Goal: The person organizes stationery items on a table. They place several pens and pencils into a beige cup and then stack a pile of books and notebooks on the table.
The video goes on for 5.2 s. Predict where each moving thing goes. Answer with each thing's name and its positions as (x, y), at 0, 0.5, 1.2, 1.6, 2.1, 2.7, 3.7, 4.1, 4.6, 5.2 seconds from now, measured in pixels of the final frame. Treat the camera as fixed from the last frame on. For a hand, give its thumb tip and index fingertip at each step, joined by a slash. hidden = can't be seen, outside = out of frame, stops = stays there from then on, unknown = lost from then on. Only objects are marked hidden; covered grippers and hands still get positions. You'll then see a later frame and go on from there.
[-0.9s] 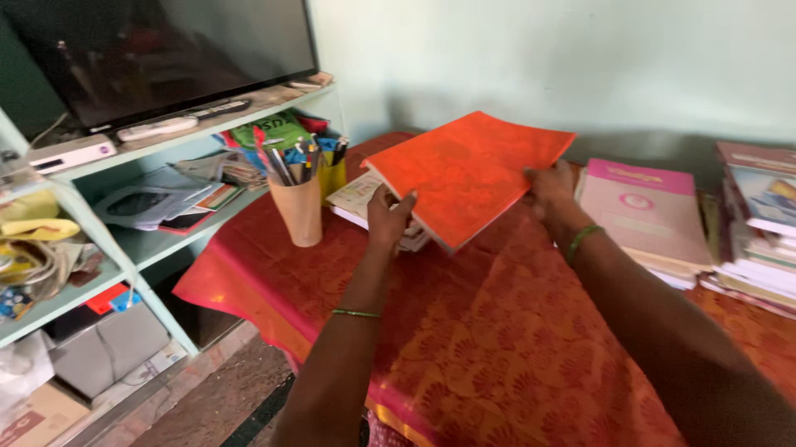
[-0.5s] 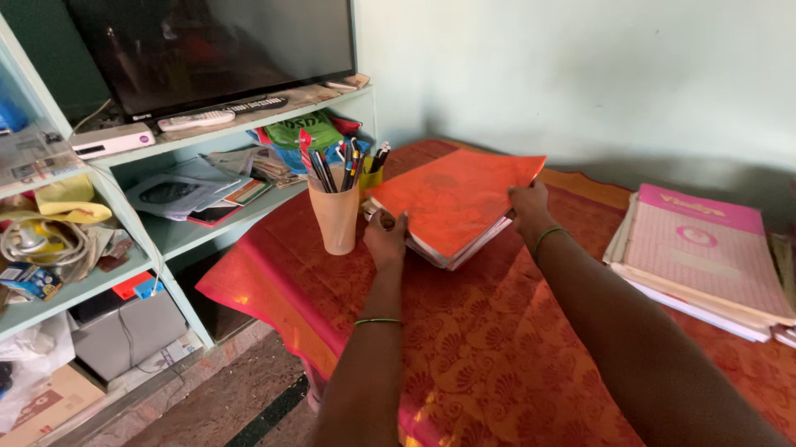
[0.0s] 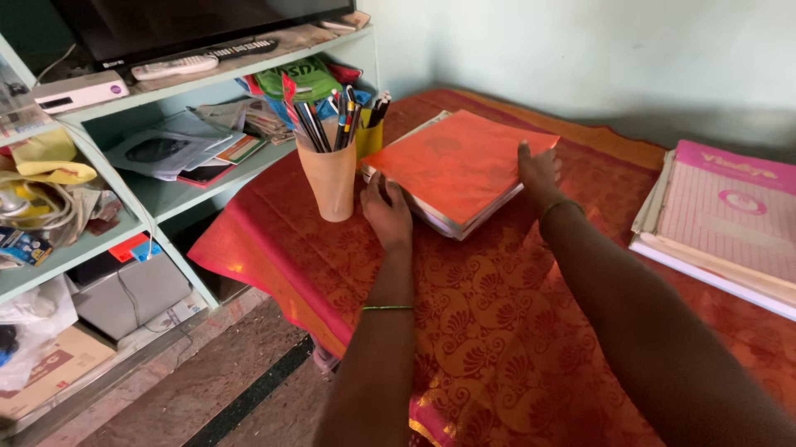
orange notebook: (459, 164) (457, 160) (452, 163) (430, 153) (430, 153) (430, 153) (430, 153) (430, 153) (430, 153) hidden
pink Vindya notebook: (736, 214) (736, 214) (736, 214) (736, 214) (752, 207) (707, 196) (677, 207) (540, 160) (463, 161) (458, 163)
left hand: (392, 180)/(378, 171) (401, 179)/(379, 167) (419, 188)/(413, 176) (524, 181)/(517, 163) (678, 236)/(660, 225) (650, 207)/(635, 206) (657, 209)/(651, 192) (493, 164)/(483, 155) (402, 171)/(371, 170) (391, 181)/(374, 169)
right hand: (521, 144)/(555, 149) (531, 153)/(544, 151) (535, 173)/(522, 178) (767, 200)/(788, 192) outside (757, 237)/outside (783, 209)/(786, 202) (621, 152)/(617, 151) (513, 158)/(515, 158) (512, 158)/(515, 157)

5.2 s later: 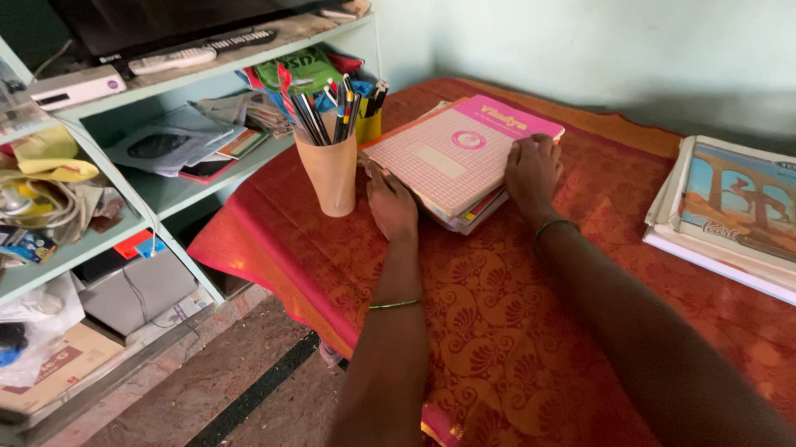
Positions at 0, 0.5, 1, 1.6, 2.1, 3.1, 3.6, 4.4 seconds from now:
pink Vindya notebook: (458, 151) (459, 144) (465, 143) (468, 146) (480, 145) stops
blue and orange illustrated notebook: (744, 205) (744, 205) (744, 205) (744, 205) (744, 205) (728, 197) (676, 188) (637, 173)
left hand: (388, 172)/(370, 160) (396, 175)/(375, 155) (410, 165)/(389, 147) (411, 169)/(393, 151) (468, 153)/(467, 129) (680, 212)/(671, 209) (647, 194)/(636, 193) (610, 189)/(590, 177)
right hand: (514, 144)/(517, 144) (495, 145)/(498, 141) (507, 144)/(504, 142) (530, 169)/(531, 153) outside outside outside (784, 195)/(735, 205)

